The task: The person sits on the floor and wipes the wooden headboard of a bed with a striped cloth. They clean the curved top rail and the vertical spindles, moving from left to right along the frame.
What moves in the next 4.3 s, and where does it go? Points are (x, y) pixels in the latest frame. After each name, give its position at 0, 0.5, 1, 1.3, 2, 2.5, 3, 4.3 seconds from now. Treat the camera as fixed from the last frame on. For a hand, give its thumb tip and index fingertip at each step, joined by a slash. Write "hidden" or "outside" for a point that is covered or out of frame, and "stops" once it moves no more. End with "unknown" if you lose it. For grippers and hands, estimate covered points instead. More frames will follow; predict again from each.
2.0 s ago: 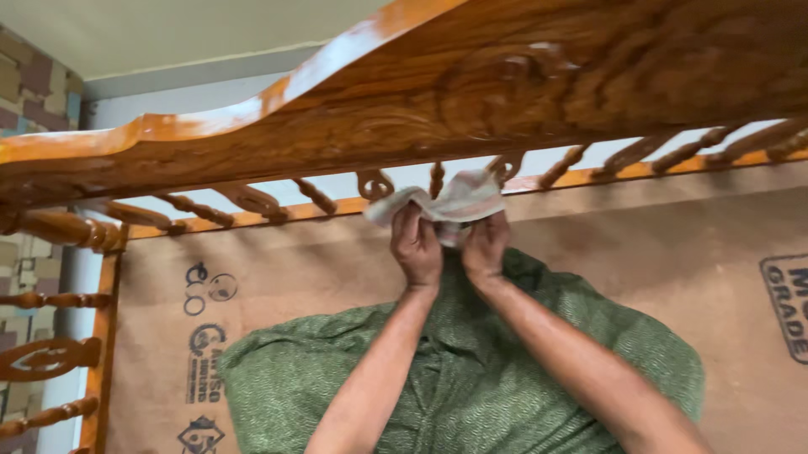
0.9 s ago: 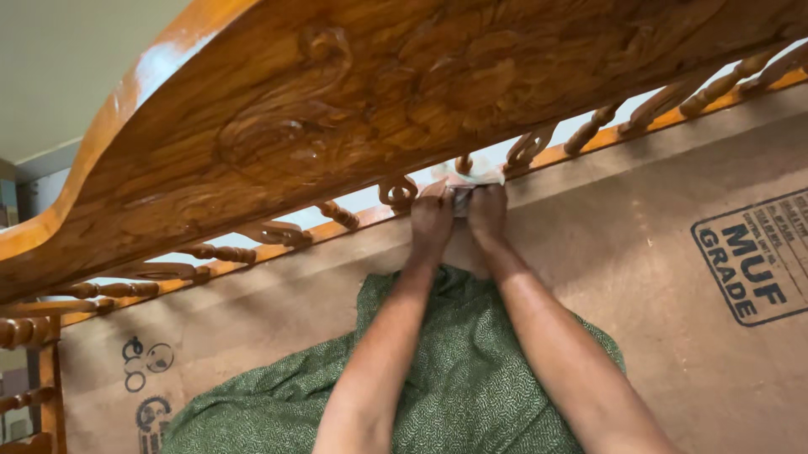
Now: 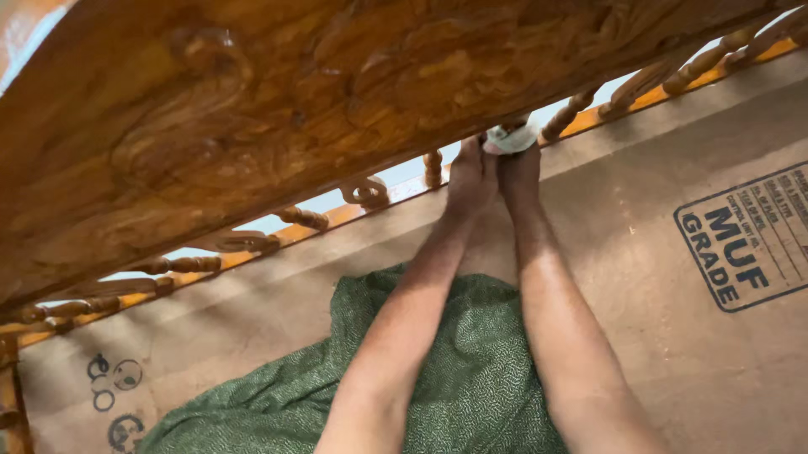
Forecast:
pink and white striped cloth: (510, 140) (524, 158) (318, 49) (224, 75) (379, 34) (167, 220) (147, 189) (115, 231)
left hand: (492, 145)/(486, 134) (497, 196)/(493, 183) (209, 125)/(208, 112) (60, 91)/outside (374, 85)/outside (189, 251)/(121, 215) (173, 222)/(90, 126) (155, 257)/(66, 237)
right hand: (495, 138)/(504, 130) (502, 166)/(545, 145) (333, 9)/outside (275, 17)/outside (435, 55)/outside (172, 223)/(157, 209) (152, 174)/(94, 153) (139, 211)/(131, 208)

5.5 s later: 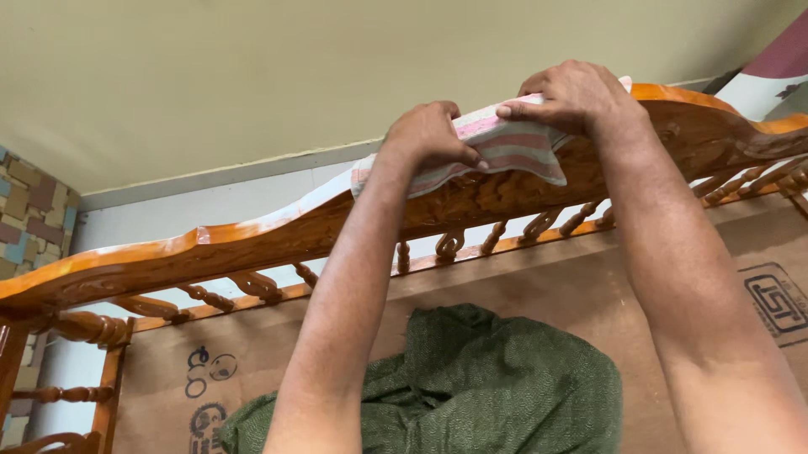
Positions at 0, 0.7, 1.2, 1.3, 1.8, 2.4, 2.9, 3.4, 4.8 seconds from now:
pink and white striped cloth: (492, 139) (367, 258) (403, 190) (419, 158) (464, 139) (372, 158) (556, 126) (513, 141) (530, 136)
left hand: (480, 170)/(455, 125) (360, 277)/(354, 250) (431, 198)/(409, 161) (465, 168)/(438, 115) (449, 164)/(393, 109) (385, 192)/(350, 147) (545, 149)/(514, 107) (495, 173)/(467, 137) (528, 177)/(524, 114)
right hand: (498, 113)/(523, 98) (378, 267)/(400, 233) (441, 174)/(485, 125) (466, 147)/(504, 93) (466, 68)/(491, 31) (356, 162)/(395, 142) (578, 104)/(594, 102) (529, 131)/(559, 108) (566, 122)/(634, 65)

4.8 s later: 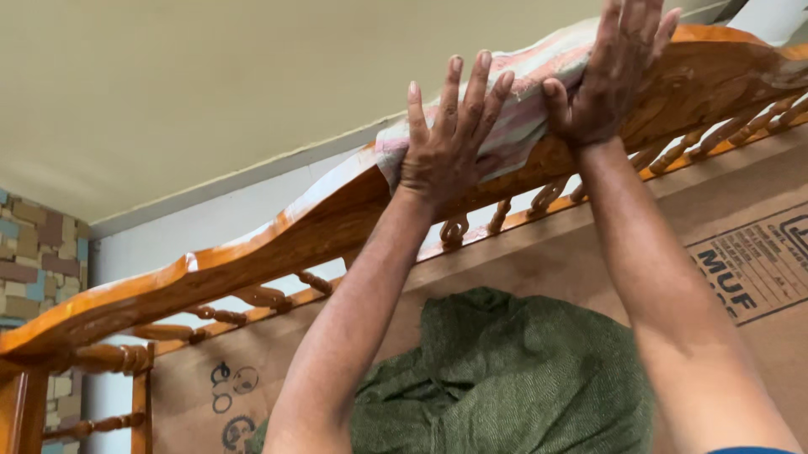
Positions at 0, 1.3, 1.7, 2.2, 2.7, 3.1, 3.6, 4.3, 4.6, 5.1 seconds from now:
pink and white striped cloth: (511, 103) (520, 87) (451, 116) (506, 109) (448, 120) (306, 128) (306, 143) (437, 209) (423, 227) (435, 110)
left hand: (517, 149)/(500, 81) (508, 130)/(449, 53) (438, 159)/(402, 111) (480, 142)/(431, 106) (423, 147)/(377, 116) (308, 162)/(233, 145) (287, 160)/(210, 124) (442, 212)/(411, 193) (419, 244)/(398, 229) (440, 109)/(401, 49)
right hand: (549, 80)/(617, 0) (542, 86)/(598, 19) (450, 129)/(474, 64) (515, 116)/(567, 76) (435, 143)/(490, 104) (300, 146)/(360, 86) (294, 157)/(343, 96) (442, 219)/(459, 185) (435, 235)/(440, 214) (433, 111)/(450, 30)

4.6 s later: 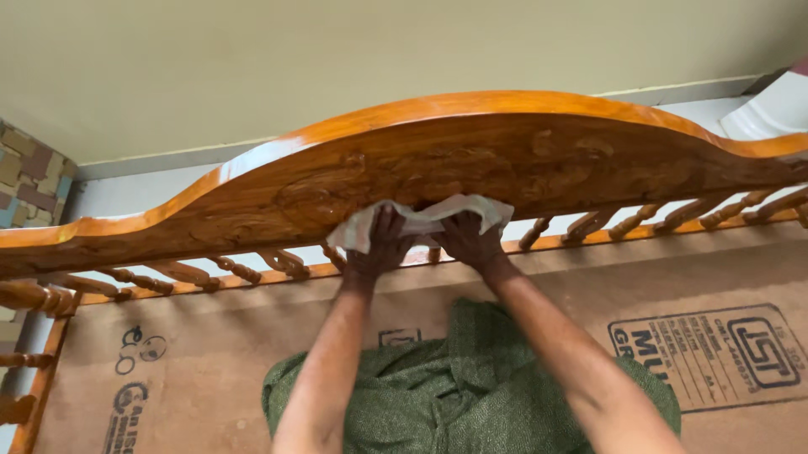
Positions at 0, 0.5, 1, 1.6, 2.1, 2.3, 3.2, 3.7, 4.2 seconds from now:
pink and white striped cloth: (422, 221) (453, 106) (585, 139) (552, 104) (341, 122) (333, 134) (506, 218) (414, 118) (462, 110)
left hand: (414, 235)/(398, 216) (459, 107)/(436, 43) (601, 143)/(617, 99) (546, 122)/(512, 70) (345, 139)/(292, 114) (338, 162)/(286, 123) (493, 222)/(510, 193) (418, 141)/(394, 96) (468, 142)/(436, 70)
right hand: (432, 232)/(441, 213) (450, 104)/(482, 35) (626, 136)/(659, 118) (546, 110)/(595, 73) (340, 132)/(379, 90) (325, 150)/(363, 103) (499, 227)/(535, 191) (415, 144)/(451, 95) (475, 94)/(514, 97)

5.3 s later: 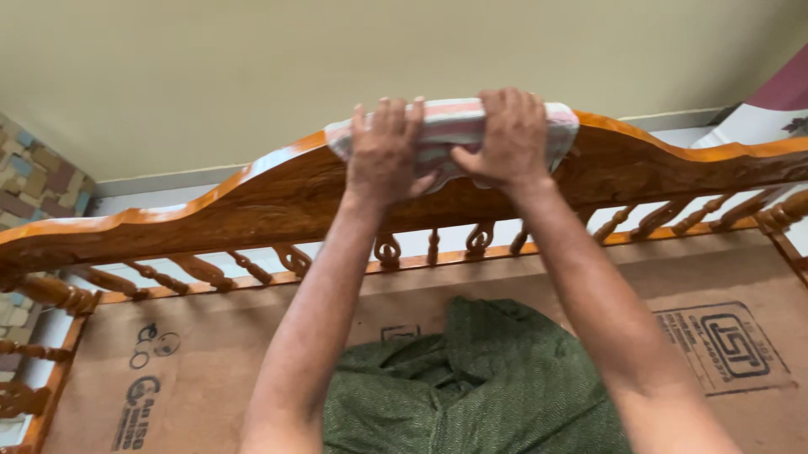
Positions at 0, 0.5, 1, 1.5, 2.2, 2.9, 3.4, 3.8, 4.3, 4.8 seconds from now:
pink and white striped cloth: (448, 134) (322, 163) (459, 135) (591, 157) (496, 134) (327, 156) (462, 132) (546, 148) (606, 169) (531, 144)
left hand: (434, 171)/(415, 98) (321, 188)/(292, 132) (467, 171)/(449, 92) (633, 146)/(632, 112) (488, 176)/(477, 92) (337, 195)/(290, 125) (474, 161)/(445, 90) (552, 174)/(549, 106) (629, 180)/(636, 130) (527, 174)/(540, 104)
right hand: (457, 146)/(485, 98) (319, 186)/(331, 113) (462, 133)/(495, 109) (656, 146)/(656, 142) (493, 148)/(535, 100) (323, 174)/(354, 118) (475, 137)/(513, 99) (573, 145)/(597, 128) (656, 158)/(663, 155) (551, 132)/(584, 114)

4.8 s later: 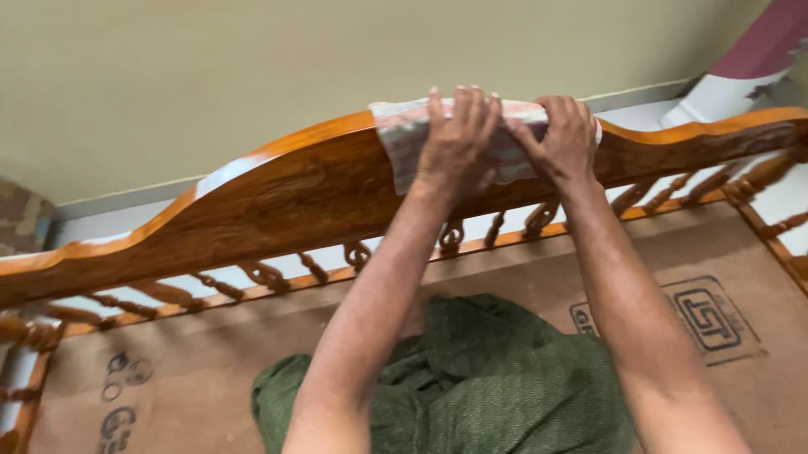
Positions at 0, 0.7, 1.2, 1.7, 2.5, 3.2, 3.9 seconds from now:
pink and white striped cloth: (486, 139) (282, 170) (377, 176) (417, 241) (430, 206) (471, 127) (257, 163)
left hand: (485, 170)/(489, 98) (288, 193)/(242, 133) (388, 205)/(345, 176) (414, 253)/(409, 239) (447, 230)/(452, 202) (469, 154)/(462, 97) (275, 194)/(227, 144)
right hand: (505, 125)/(538, 103) (291, 175)/(315, 130) (381, 192)/(404, 147) (418, 251)/(456, 218) (450, 202)/(477, 170) (488, 136)/(527, 93) (245, 158)/(280, 137)

